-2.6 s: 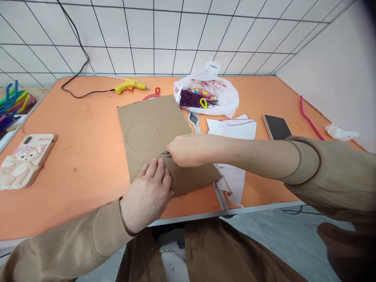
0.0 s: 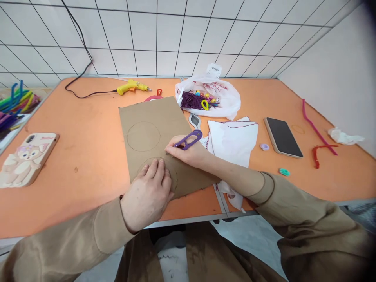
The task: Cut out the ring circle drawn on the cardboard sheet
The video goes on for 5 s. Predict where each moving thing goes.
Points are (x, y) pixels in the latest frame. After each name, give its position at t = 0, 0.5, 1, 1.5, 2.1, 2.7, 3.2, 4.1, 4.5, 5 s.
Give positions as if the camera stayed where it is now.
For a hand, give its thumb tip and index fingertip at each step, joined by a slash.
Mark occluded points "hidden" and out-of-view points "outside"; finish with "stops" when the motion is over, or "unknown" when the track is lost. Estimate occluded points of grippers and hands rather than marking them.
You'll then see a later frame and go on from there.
purple thread snips: (185, 143) (176, 141) (174, 142) (171, 142) (170, 141) (168, 140) (170, 139) (173, 140) stops
right hand: (167, 147)/(169, 154) (161, 149)/(163, 153) (160, 149)/(161, 154) (158, 149)/(161, 154) (158, 149)/(163, 155) (157, 148)/(167, 155) (158, 147)/(164, 154) (161, 147)/(167, 155) (160, 148)/(166, 156) (162, 147)/(173, 156)

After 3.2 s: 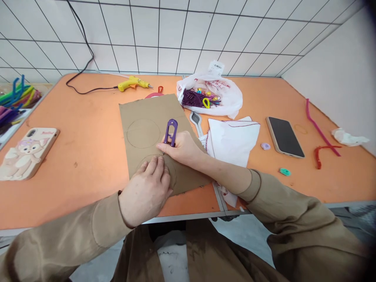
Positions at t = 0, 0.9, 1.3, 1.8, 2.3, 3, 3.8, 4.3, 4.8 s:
purple thread snips: (170, 136) (173, 138) (173, 138) (173, 138) (174, 138) (175, 135) (172, 136) (169, 138) (185, 131)
left hand: (170, 186)/(166, 169) (170, 185)/(166, 168) (170, 185)/(167, 168) (170, 185)/(167, 168) (170, 185)/(166, 168) (170, 185)/(166, 167) (170, 185)/(166, 169) (169, 184)/(166, 170) (116, 147)/(120, 134)
right hand: (158, 144)/(164, 151) (160, 144)/(166, 152) (160, 144)/(166, 153) (161, 144)/(173, 153) (162, 144)/(168, 153) (164, 142)/(175, 151) (164, 143)/(177, 151) (161, 145)/(172, 152) (167, 135)/(181, 147)

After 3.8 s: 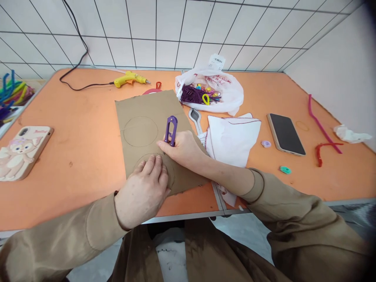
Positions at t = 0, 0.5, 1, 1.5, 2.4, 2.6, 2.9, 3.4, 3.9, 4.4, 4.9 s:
brown cardboard sheet with drawn circles: (160, 139) (160, 139) (158, 144) (159, 143) (159, 145) (159, 145) (155, 150) (158, 133) (158, 135) (158, 137) (158, 139)
purple thread snips: (170, 135) (166, 136) (183, 129) (179, 125) (191, 122) (183, 130) (187, 129) (188, 136) (186, 138) (182, 133) (176, 135)
left hand: (168, 184)/(164, 168) (167, 183)/(164, 169) (110, 146)/(115, 133) (154, 190)/(161, 170) (132, 167)/(123, 145) (119, 150)/(114, 138) (133, 154)/(143, 153) (137, 150)/(142, 143) stops
right hand: (161, 141)/(175, 150) (159, 144)/(170, 151) (164, 134)/(178, 146) (162, 130)/(165, 137) (176, 118)/(178, 130) (167, 127)/(172, 135) (172, 123)/(172, 132) (170, 138)/(172, 143) (168, 141)/(170, 144) (165, 140)/(167, 143) (163, 143)/(166, 147)

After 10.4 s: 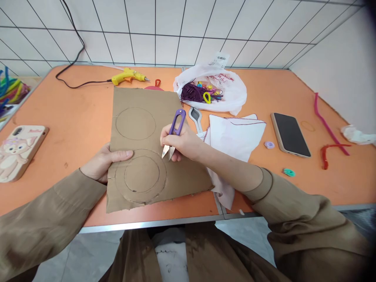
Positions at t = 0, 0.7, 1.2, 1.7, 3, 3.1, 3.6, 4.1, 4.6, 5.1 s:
brown cardboard sheet with drawn circles: (155, 142) (155, 142) (155, 142) (155, 142) (156, 142) (156, 141) (156, 142) (156, 142) (156, 142) (152, 135)
purple thread snips: (174, 134) (174, 135) (173, 137) (174, 136) (175, 137) (175, 137) (172, 137) (174, 136) (169, 139) (182, 122)
left hand: (136, 151)/(139, 143) (136, 151)/(140, 144) (136, 151)/(140, 143) (136, 151)/(140, 143) (136, 151)/(141, 143) (136, 151)/(141, 143) (136, 151)/(141, 144) (136, 151)/(140, 142) (136, 151)/(141, 143) (131, 147)/(136, 135)
right hand: (163, 145)/(164, 145) (163, 145)/(165, 146) (163, 146)/(165, 147) (163, 147)/(165, 148) (165, 148)/(167, 149) (164, 148)/(166, 150) (163, 149)/(165, 150) (164, 148)/(165, 149) (161, 150)/(163, 150) (165, 125)/(169, 129)

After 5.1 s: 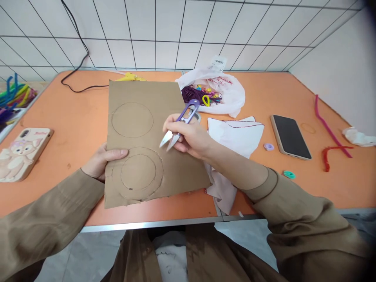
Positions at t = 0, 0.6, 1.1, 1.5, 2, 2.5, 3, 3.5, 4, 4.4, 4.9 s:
brown cardboard sheet with drawn circles: (152, 137) (132, 113) (125, 114) (115, 111) (116, 111) (115, 102) (134, 98) (100, 85) (95, 88) (117, 106) (121, 101)
purple thread snips: (180, 125) (197, 112) (187, 111) (174, 114) (172, 123) (197, 98) (213, 83) (173, 138) (169, 141) (185, 112) (177, 134)
left hand: (131, 149)/(136, 137) (124, 139)/(124, 124) (122, 136)/(124, 123) (118, 133)/(118, 121) (123, 137)/(123, 124) (120, 135)/(120, 122) (134, 137)/(130, 120) (123, 122)/(116, 109) (118, 122)/(111, 110) (123, 133)/(118, 119) (127, 135)/(123, 119)
right hand: (164, 127)/(167, 131) (184, 91)/(179, 116) (203, 97)/(184, 104) (174, 123)/(169, 107) (167, 130)/(167, 124) (183, 101)/(188, 99) (198, 84)/(198, 91) (161, 120)/(159, 139) (153, 135)/(161, 145) (170, 126)/(177, 127) (165, 119)/(161, 134)

